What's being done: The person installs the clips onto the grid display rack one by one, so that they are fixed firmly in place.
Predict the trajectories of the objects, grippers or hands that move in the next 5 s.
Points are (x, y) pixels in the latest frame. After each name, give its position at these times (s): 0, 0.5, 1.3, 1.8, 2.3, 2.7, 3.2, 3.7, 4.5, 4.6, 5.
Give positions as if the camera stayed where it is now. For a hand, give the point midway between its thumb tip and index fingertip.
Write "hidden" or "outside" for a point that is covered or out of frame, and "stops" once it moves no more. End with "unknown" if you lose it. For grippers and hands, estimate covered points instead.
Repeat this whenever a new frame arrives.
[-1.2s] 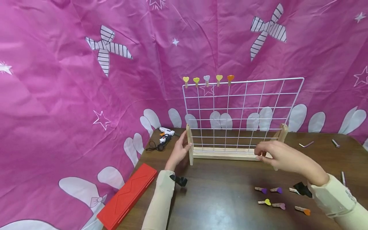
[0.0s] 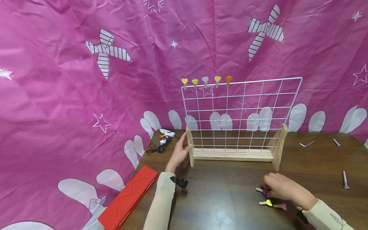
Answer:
purple heart wooden clip: (262, 190) (261, 189) (251, 160) (257, 125) (247, 83) (241, 78) stops
right hand: (266, 193) (265, 193) (254, 160) (260, 123) (251, 80) (243, 75) (241, 77) (251, 83) (265, 132) (266, 139) (271, 165)

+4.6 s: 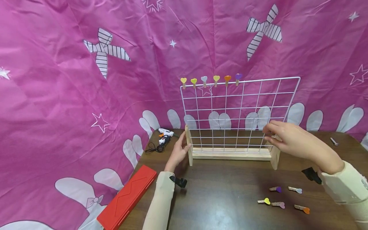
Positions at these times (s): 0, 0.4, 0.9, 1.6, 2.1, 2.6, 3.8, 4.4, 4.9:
purple heart wooden clip: (275, 188) (275, 188) (275, 188) (276, 188) (274, 188) (265, 164) (256, 79) (252, 78) (251, 78)
right hand: (264, 138) (269, 164) (274, 188) (278, 193) (276, 190) (267, 166) (264, 77) (255, 75) (254, 76)

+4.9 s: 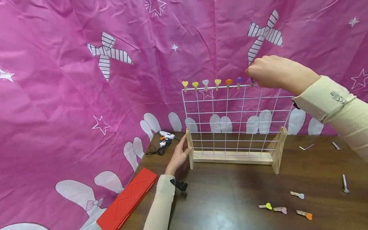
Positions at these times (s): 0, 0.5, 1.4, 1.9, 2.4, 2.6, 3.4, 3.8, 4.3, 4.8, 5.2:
pale blue heart wooden clip: (297, 195) (297, 195) (297, 195) (297, 195) (296, 193) (296, 193) (292, 165) (290, 131) (280, 90) (270, 77) (265, 80)
right hand: (255, 79) (264, 89) (283, 155) (292, 189) (302, 197) (300, 196) (294, 165) (300, 131) (289, 86) (274, 76) (268, 77)

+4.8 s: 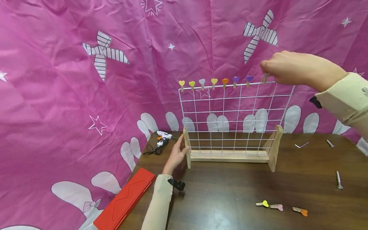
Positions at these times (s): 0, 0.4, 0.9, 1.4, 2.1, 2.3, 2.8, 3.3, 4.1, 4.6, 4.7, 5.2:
yellow heart wooden clip: (263, 204) (263, 204) (263, 204) (263, 204) (263, 204) (263, 204) (263, 204) (263, 204) (261, 201) (268, 170) (268, 162) (274, 119)
right hand: (269, 75) (263, 76) (263, 77) (270, 86) (275, 144) (272, 159) (260, 187) (263, 202) (263, 202) (272, 174) (272, 165) (281, 119)

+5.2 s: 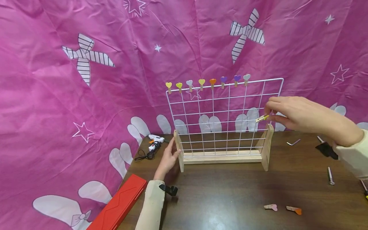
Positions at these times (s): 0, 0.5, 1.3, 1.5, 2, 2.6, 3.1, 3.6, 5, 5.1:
yellow heart wooden clip: (263, 118) (265, 77) (257, 78) stops
pink heart wooden clip: (271, 207) (271, 207) (271, 207) (271, 207) (271, 207) (271, 207) (271, 207) (271, 204) (272, 155) (274, 146)
right hand: (269, 118) (267, 77) (256, 72) (257, 73) (270, 83) (272, 142) (268, 184) (274, 206) (273, 156) (276, 146)

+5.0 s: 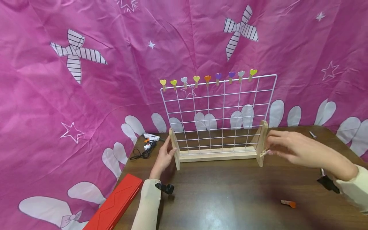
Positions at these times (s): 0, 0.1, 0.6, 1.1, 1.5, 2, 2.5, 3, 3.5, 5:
pink heart wooden clip: (266, 153) (268, 144) (273, 90) (266, 70) (262, 73) stops
orange heart wooden clip: (289, 203) (289, 203) (289, 203) (289, 203) (289, 203) (289, 203) (289, 203) (289, 203) (289, 203) (283, 176)
right hand: (267, 153) (269, 144) (278, 89) (270, 67) (262, 73) (268, 74) (280, 111) (285, 164) (287, 199) (285, 179)

